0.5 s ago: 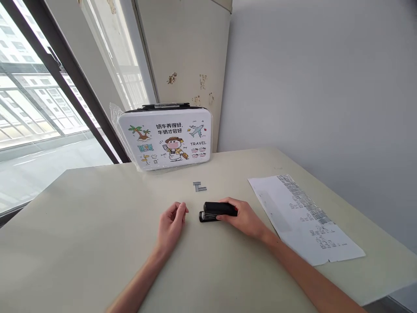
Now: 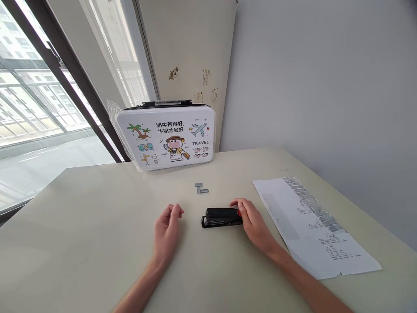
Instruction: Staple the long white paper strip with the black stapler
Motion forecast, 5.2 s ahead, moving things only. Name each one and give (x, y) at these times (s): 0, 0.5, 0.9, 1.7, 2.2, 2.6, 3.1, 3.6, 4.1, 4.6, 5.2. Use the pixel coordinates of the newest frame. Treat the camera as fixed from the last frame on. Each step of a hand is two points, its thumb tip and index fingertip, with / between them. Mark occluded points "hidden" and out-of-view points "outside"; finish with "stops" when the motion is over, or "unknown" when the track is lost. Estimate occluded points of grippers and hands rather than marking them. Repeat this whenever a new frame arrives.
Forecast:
black stapler: (222, 217) (222, 219) (215, 235) (225, 216) (193, 191) (171, 190) (172, 187) stops
small gray strip of staples: hidden hidden hidden (179, 226) (175, 227) (175, 227) (191, 236) (240, 221) (284, 208) (324, 197) (324, 197)
left hand: (178, 206)/(180, 219) (177, 205)/(185, 203) (184, 211)/(196, 209) (196, 221)/(195, 205) (180, 212)/(184, 217) (171, 210)/(183, 205) (185, 213)/(205, 211) (187, 210)/(201, 207) (189, 209)/(198, 211) (191, 212)/(184, 223) (184, 211)/(174, 222)
right hand: (240, 204)/(231, 209) (226, 224)/(223, 216) (223, 240)/(209, 242) (232, 222)/(224, 216) (192, 196)/(193, 187) (173, 191)/(173, 184) (188, 241)/(187, 236) (310, 192)/(308, 191) (327, 191)/(324, 194) (242, 211)/(238, 216) (231, 217)/(224, 218)

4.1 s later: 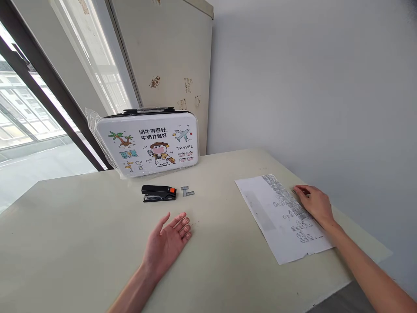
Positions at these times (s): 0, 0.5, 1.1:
small gray strip of staples: (262, 205) (294, 192) (294, 192)
left hand: (174, 214)/(183, 214) (177, 217)/(169, 227) (169, 216)/(160, 228)
right hand: (297, 187)/(296, 189) (224, 211)/(221, 216) (215, 218)/(208, 219)

